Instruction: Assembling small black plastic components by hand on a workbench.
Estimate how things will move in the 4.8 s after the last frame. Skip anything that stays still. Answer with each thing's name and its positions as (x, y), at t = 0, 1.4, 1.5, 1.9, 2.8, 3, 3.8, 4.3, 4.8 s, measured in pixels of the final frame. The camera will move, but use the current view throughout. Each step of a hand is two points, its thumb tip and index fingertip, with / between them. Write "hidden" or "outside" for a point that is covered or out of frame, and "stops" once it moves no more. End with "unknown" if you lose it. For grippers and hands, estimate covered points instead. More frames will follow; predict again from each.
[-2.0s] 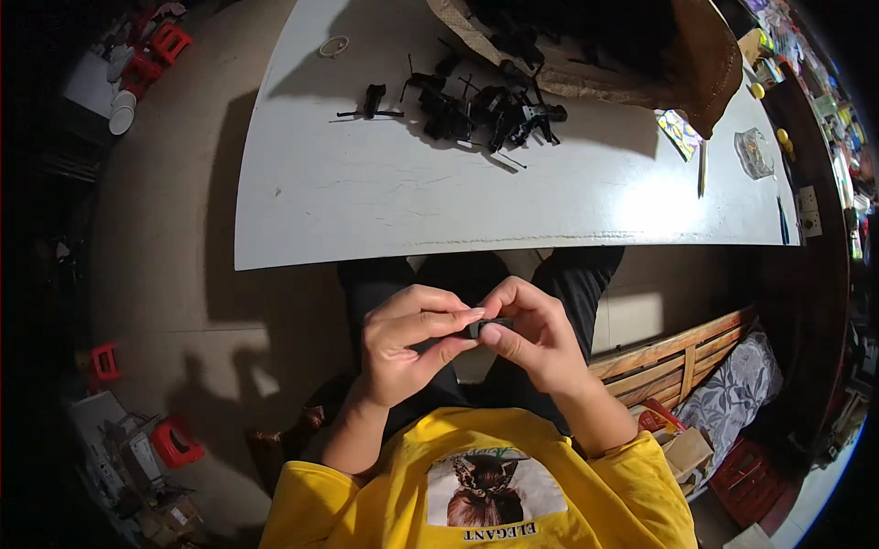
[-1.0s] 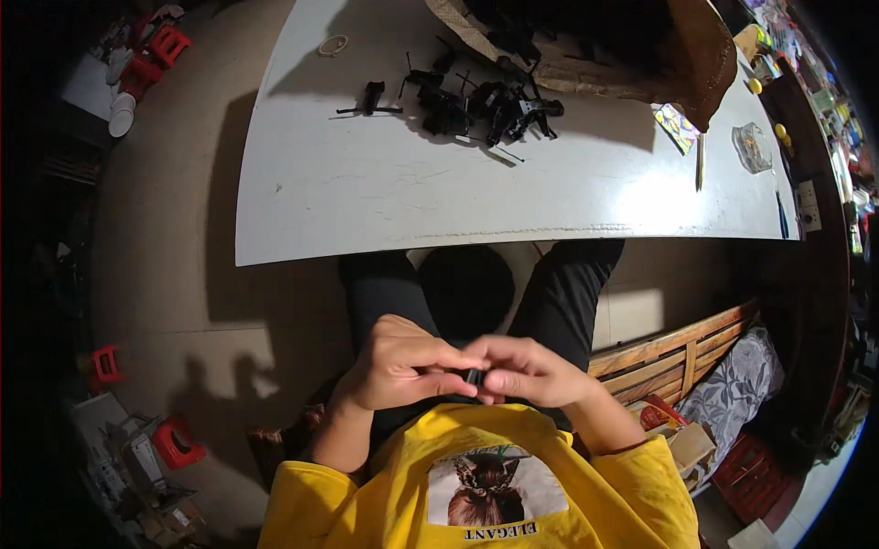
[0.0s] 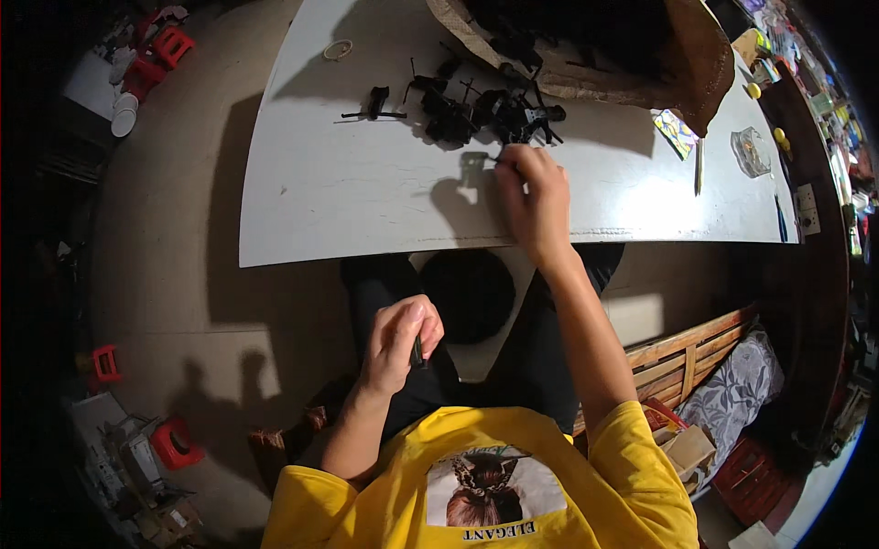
small black plastic part: (505, 154) (484, 328) (489, 332) (481, 327) (430, 353) (415, 347) hidden hidden hidden
small black plastic part: (549, 114) (549, 114) (549, 114) (549, 114) (549, 114) (550, 120) (476, 269) (491, 336) (491, 322)
left hand: (423, 308)/(420, 339) (488, 345)/(492, 322) (489, 349)/(493, 324) (488, 348)/(472, 323) (411, 336)/(422, 337) (404, 303)/(418, 334) (475, 282)/(473, 264) (491, 346)/(496, 317) (494, 339)/(500, 304)
right hand: (503, 168)/(505, 157) (497, 322)/(495, 320) (498, 323)/(492, 318) (497, 313)/(487, 320) (537, 169)/(536, 145) (552, 135)/(549, 109) (497, 279)/(497, 254) (501, 357)/(501, 322) (502, 318)/(507, 315)

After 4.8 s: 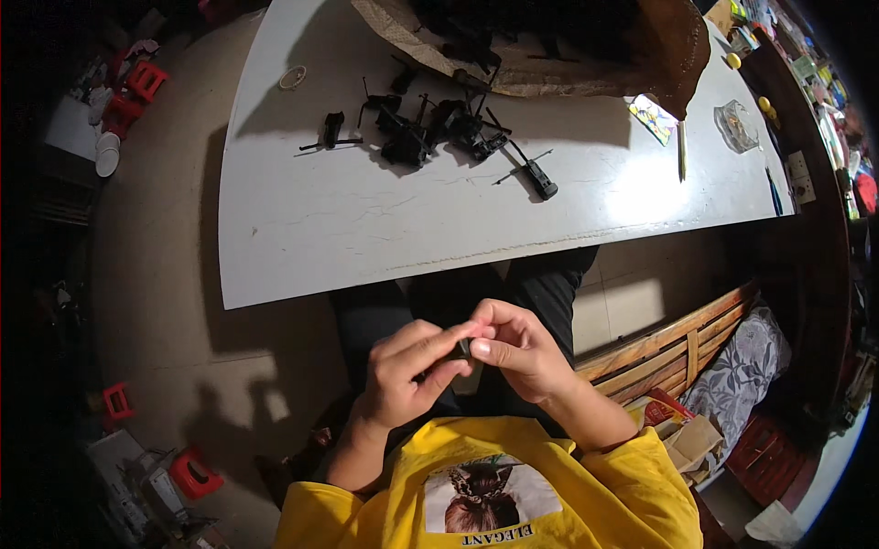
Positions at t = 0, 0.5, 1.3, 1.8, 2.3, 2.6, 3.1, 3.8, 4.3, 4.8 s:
small black plastic part: (464, 349) (463, 381) hidden hidden hidden hidden hidden hidden hidden hidden
small black plastic part: (538, 180) (538, 180) (544, 180) (482, 294) (478, 301) (461, 339) (470, 377) (480, 362) (482, 373) (465, 429)
left hand: (471, 363)/(472, 329) (473, 392)/(454, 364) (471, 379)/(478, 341) (479, 346)/(477, 310) (476, 337)/(475, 315) (462, 348)/(451, 327) (467, 387)/(470, 360) (475, 366)/(483, 340) (492, 392)/(471, 368) (461, 444)/(463, 422)
right hand: (475, 343)/(481, 338) (477, 369)/(464, 359) (522, 201)/(525, 174) (500, 275)/(485, 268) (492, 293)/(483, 290) (476, 340)/(486, 321) (493, 419)/(480, 364) (489, 365)/(498, 353) (516, 363)/(483, 363) (471, 444)/(464, 436)

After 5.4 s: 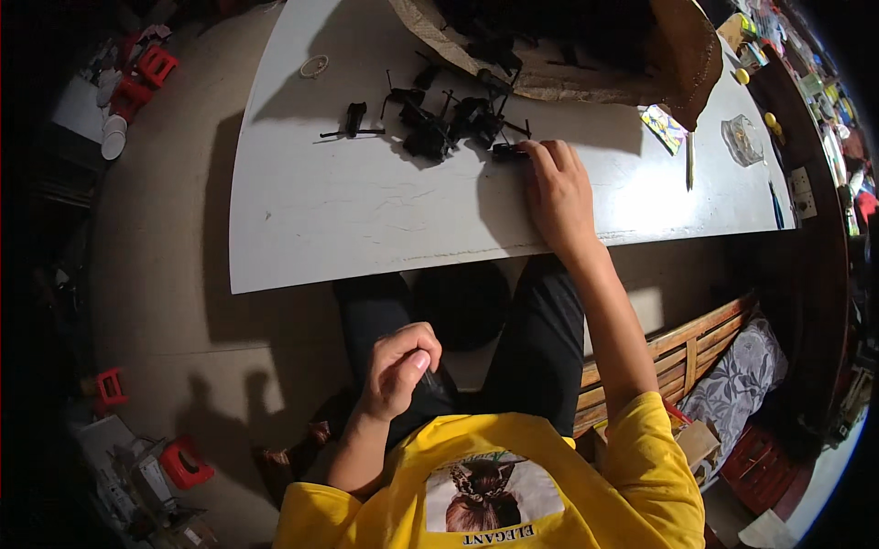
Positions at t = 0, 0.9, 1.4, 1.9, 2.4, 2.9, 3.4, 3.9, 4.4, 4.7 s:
small black plastic part: (511, 152) (519, 330) (480, 364) (487, 367) (487, 398) (476, 360) (480, 380) (466, 426) (427, 364) (419, 369)
left hand: (428, 356)/(431, 368) (473, 363)/(463, 331) (468, 377)/(464, 343) (483, 382)/(484, 349) (478, 407)/(485, 376) (485, 378)/(481, 347) (486, 398)/(464, 375) (460, 446)/(466, 415) (430, 376)/(433, 353) (399, 343)/(418, 358)
right hand: (537, 175)/(527, 145) (498, 331)/(496, 319) (495, 384)/(496, 345) (494, 365)/(492, 352) (491, 414)/(485, 385) (484, 355)/(484, 351) (485, 367)/(475, 357) (471, 437)/(461, 431) (502, 163)/(502, 154) (508, 104)/(512, 84)

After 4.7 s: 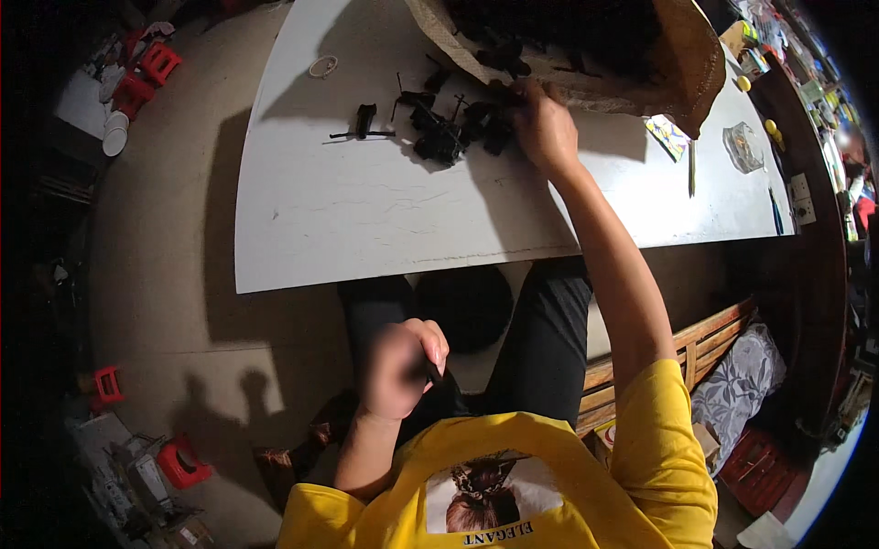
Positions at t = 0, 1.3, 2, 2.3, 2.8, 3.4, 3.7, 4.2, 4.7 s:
small black plastic part: (514, 99) (576, 180) (573, 179) (518, 292) (469, 345) (482, 351) (488, 352) (490, 374) (479, 411)
left hand: (410, 344)/(427, 359) outside outside (509, 361)/(484, 331) (470, 350)/(463, 320) (488, 365)/(489, 333) (487, 363)/(493, 329) (489, 386)/(494, 353) (473, 419)/(483, 395)
right hand: (517, 109)/(521, 89) (570, 190)/(578, 184) (568, 191)/(577, 184) (512, 302)/(520, 276) (495, 363)/(524, 347) (487, 352)/(491, 342) (494, 339)/(497, 348) (489, 339)/(480, 354) (489, 414)/(469, 403)

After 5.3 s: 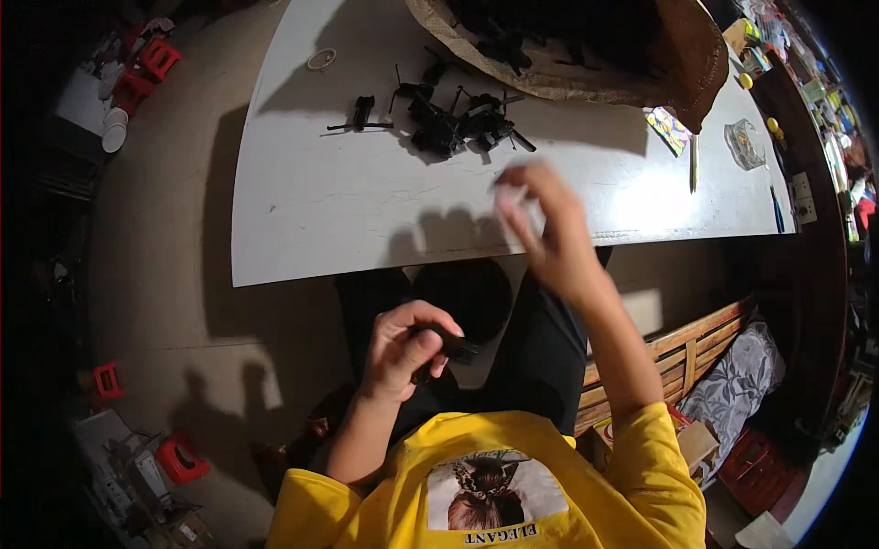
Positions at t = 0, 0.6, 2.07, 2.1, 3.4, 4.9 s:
small black plastic part: (450, 343) (435, 361) (424, 357) (424, 361) hidden hidden
small black plastic part: hidden (537, 72) (469, 333) (479, 337) (446, 351) hidden
small black plastic part: hidden hidden (472, 131) (472, 131) (472, 131) (467, 346)
left hand: (441, 338)/(452, 334) (429, 315)/(434, 339) (475, 352)/(471, 324) (478, 358)/(474, 328) (473, 360)/(469, 335) (453, 351)/(442, 330)
right hand: (511, 207)/(506, 190) (543, 99)/(541, 92) (482, 327)/(486, 325) (483, 323)/(486, 323) (492, 285)/(494, 265) (501, 371)/(480, 331)

